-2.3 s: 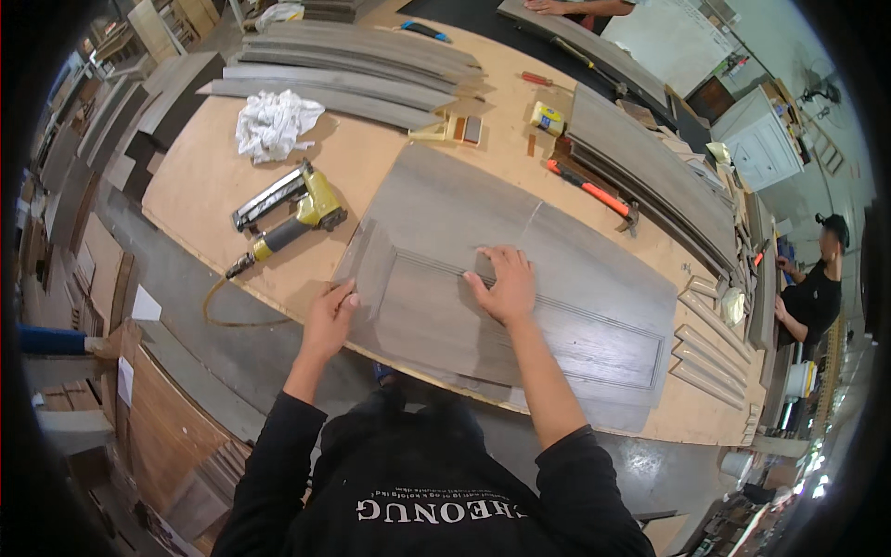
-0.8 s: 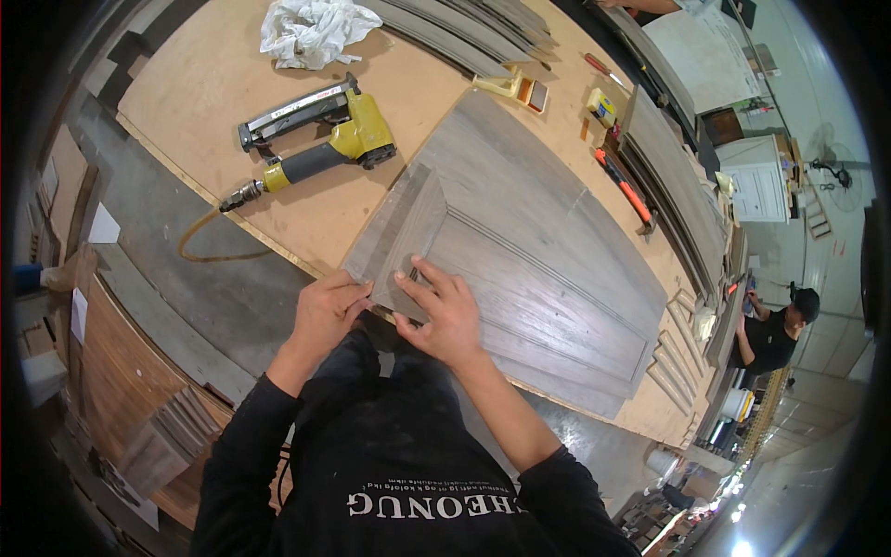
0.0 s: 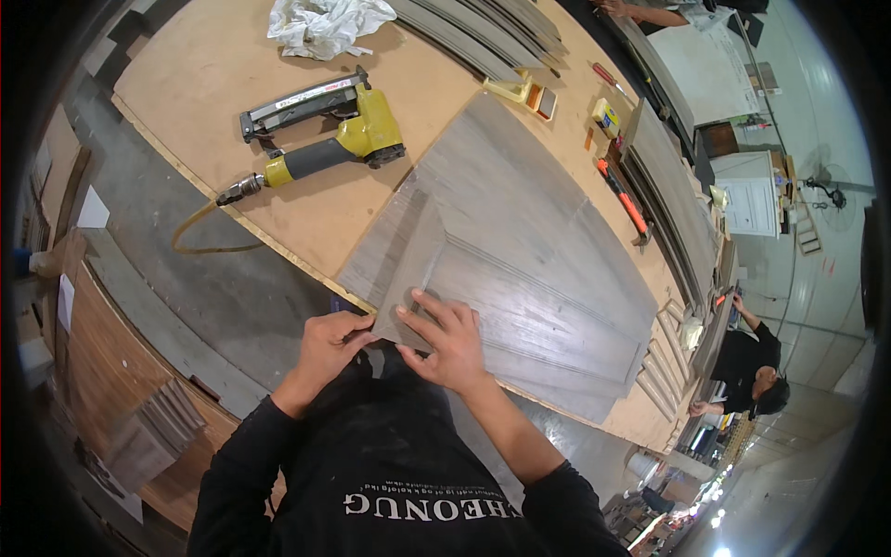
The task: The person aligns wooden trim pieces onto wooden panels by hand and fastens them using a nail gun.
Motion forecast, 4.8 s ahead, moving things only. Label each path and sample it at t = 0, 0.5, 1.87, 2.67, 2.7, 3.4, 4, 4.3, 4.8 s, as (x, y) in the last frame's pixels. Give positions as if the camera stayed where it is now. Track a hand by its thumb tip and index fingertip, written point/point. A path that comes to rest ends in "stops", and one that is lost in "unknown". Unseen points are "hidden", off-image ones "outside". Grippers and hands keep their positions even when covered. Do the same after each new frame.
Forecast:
gray wooden panel with trim frame: (521, 312) (522, 309) (510, 317) (508, 319) (508, 319) (545, 338) (533, 334) (528, 336) (561, 354)
yellow pneumatic nail gun: (337, 131) (337, 131) (302, 315) (303, 316) (304, 315) (308, 117) (340, 123) stops
left hand: (373, 337)/(371, 316) (372, 337)/(371, 320) (302, 343)/(305, 317) (304, 343)/(308, 317) (304, 343)/(307, 317) (295, 150)/(313, 99) (406, 208)/(395, 203) (333, 291)/(339, 283) (405, 392)/(409, 370)
right hand: (408, 346)/(405, 310) (405, 344)/(401, 310) (415, 347)/(409, 311) (414, 347)/(409, 312) (414, 347)/(409, 312) (401, 349)/(416, 303) (555, 378)/(563, 381) (554, 367)/(567, 363) (577, 370)/(586, 362)

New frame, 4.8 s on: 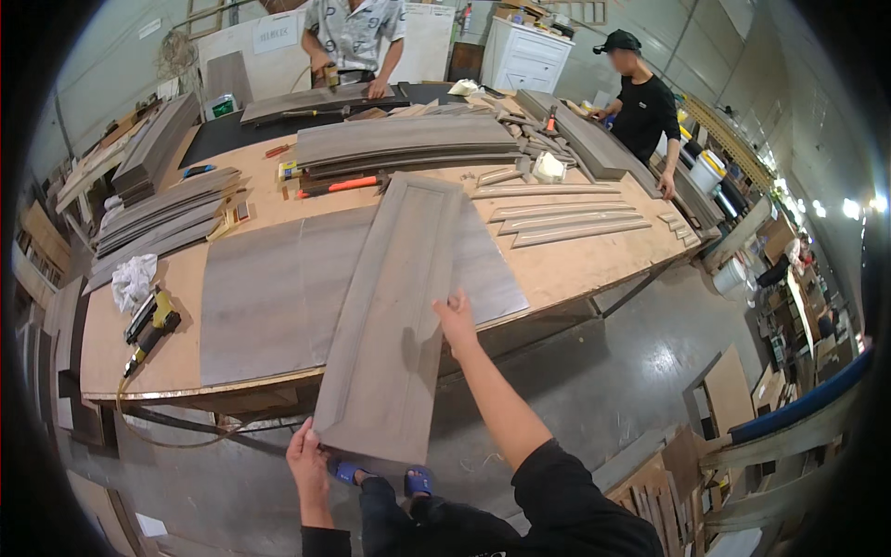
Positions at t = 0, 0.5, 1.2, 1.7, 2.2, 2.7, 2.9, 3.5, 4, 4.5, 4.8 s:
gray wooden panel with trim frame: (395, 306) (407, 301) (414, 311) (421, 301) (396, 311) (406, 296) (425, 294) stops
left hand: (312, 434)/(311, 420) (365, 435)/(352, 414) (370, 431)/(365, 417) (332, 422)/(330, 415) (347, 433)/(346, 418) (347, 425)/(346, 410) (353, 414)/(357, 405) (349, 411)/(352, 400) stops
right hand: (432, 301)/(456, 288) (395, 428)/(396, 386) (395, 431)/(390, 399) (376, 437)/(371, 409) (385, 431)/(378, 403) (379, 429)/(375, 399) (384, 431)/(380, 402) (382, 429)/(374, 398) stops

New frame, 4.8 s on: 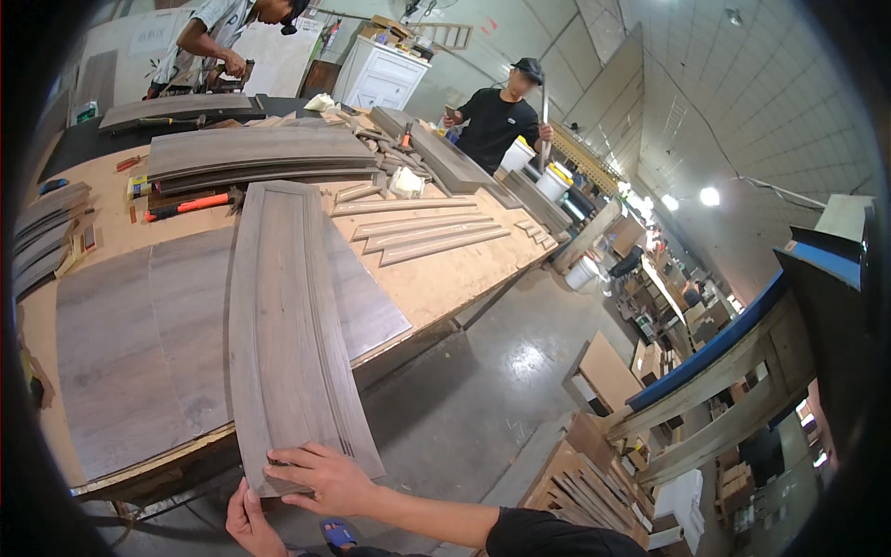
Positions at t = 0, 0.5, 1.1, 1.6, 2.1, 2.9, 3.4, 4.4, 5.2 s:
left hand: (250, 492)/(247, 479) (268, 499)/(257, 483) (265, 504)/(255, 488) (244, 486)/(242, 475) (262, 485)/(254, 468) (247, 492)/(246, 484) (274, 497)/(258, 478) (244, 485)/(246, 480) (253, 480)/(260, 482)
right hand: (290, 498)/(270, 466) (301, 491)/(278, 462) (298, 495)/(276, 467) (279, 492)/(259, 458) (338, 410)/(344, 401) (343, 407)/(340, 387) (296, 492)/(278, 452) (274, 488)/(258, 458) (280, 484)/(271, 455)

